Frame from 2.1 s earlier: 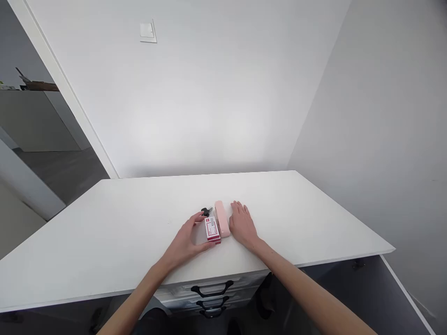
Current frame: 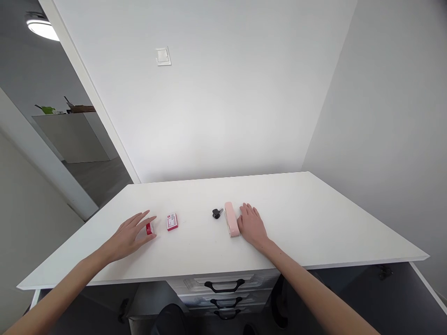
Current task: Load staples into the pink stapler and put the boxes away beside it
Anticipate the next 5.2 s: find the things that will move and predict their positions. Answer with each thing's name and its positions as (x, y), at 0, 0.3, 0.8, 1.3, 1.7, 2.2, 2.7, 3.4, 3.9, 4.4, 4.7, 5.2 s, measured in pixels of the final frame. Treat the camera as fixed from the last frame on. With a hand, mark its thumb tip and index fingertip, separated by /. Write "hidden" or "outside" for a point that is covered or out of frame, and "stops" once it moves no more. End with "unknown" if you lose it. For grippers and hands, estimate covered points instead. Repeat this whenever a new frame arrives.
red and white staple box: (172, 221) (172, 221) (172, 221) (173, 221) (164, 213) (147, 212) stops
red and white staple box: (150, 228) (136, 231) (138, 229) (137, 227) (136, 225) stops
left hand: (153, 235)/(155, 219) (141, 236)/(141, 221) (135, 241)/(137, 224) (176, 230)/(175, 211) (165, 216)/(163, 209) (199, 221)/(201, 205) (202, 214)/(202, 199) (185, 215)/(184, 203) (225, 225)/(229, 218) (228, 226)/(226, 229) (233, 229)/(231, 230) (234, 227)/(236, 223)
right hand: (242, 217)/(240, 209) (242, 216)/(241, 209) (243, 217)/(241, 210) (242, 216)/(241, 209) (242, 217)/(241, 209) (242, 217)/(240, 210) (242, 216)/(240, 208) (237, 211)/(232, 210) (236, 223)/(231, 213) (232, 223)/(232, 218) (234, 216)/(234, 215) (238, 212)/(234, 209)

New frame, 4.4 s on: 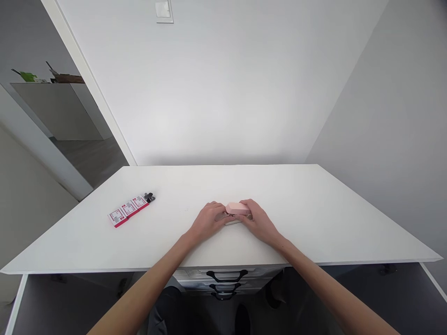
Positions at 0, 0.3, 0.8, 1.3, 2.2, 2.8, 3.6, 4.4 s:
pink stapler: (237, 211) (240, 209) (245, 207) (245, 207) (240, 212) (236, 215) (183, 199) (159, 194)
small silver staple strip: hidden hidden hidden hidden (159, 205) (151, 209) (151, 215) (169, 217)
left hand: (235, 217)/(231, 219) (240, 220)/(237, 221) (241, 218)/(243, 214) (240, 218)/(238, 218) (160, 207)/(158, 201) (155, 212)/(152, 206) (155, 216)/(155, 209) (165, 215)/(162, 208)
right hand: (238, 214)/(238, 208) (242, 207)/(240, 205) (247, 202)/(241, 199) (246, 203)/(240, 201) (245, 204)/(240, 204) (239, 212)/(237, 207) (188, 209)/(192, 190) (168, 224)/(168, 220)

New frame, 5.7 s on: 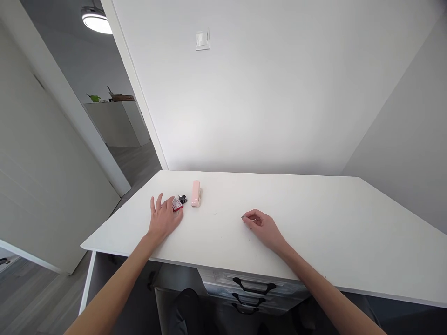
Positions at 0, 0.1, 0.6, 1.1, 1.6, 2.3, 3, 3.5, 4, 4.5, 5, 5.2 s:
red and white staple box: (177, 203) (181, 207) (218, 226) (233, 217) (233, 218) (236, 221) (243, 230) (244, 233) (245, 235) (248, 237) stops
left hand: (181, 210)/(177, 198) (186, 211)/(182, 202) (219, 231)/(215, 224) (234, 223)/(230, 213) (233, 223)/(230, 214) (236, 227)/(232, 217) (230, 221)/(230, 212) (232, 219)/(233, 216) (234, 227)/(239, 220) (241, 231)/(244, 219) (244, 240)/(246, 216) (248, 246)/(247, 220)
right hand: (245, 218)/(245, 220) (244, 219)/(244, 221) (243, 221)/(241, 223) (246, 215)/(244, 217) (245, 216)/(244, 217) (244, 218)/(244, 221) (244, 220)/(241, 221) (241, 227)/(238, 224) (240, 226)/(237, 226) (244, 222)/(240, 224) (246, 219)/(241, 221) (252, 213)/(247, 218)

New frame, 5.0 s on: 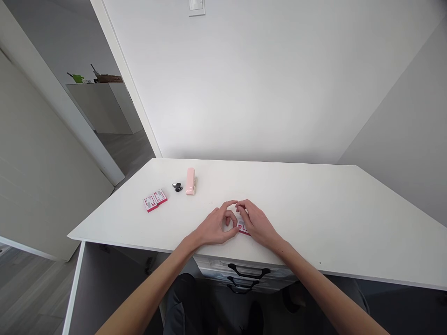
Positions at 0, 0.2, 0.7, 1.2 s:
red and white staple box: (244, 226) (245, 226) (212, 215) (168, 205)
left hand: (239, 229)/(241, 205) (243, 235)/(242, 209) (210, 221)/(206, 213) (181, 219)/(175, 208)
right hand: (241, 208)/(236, 210) (247, 202)/(242, 207) (258, 197)/(252, 203) (256, 211)/(253, 213)

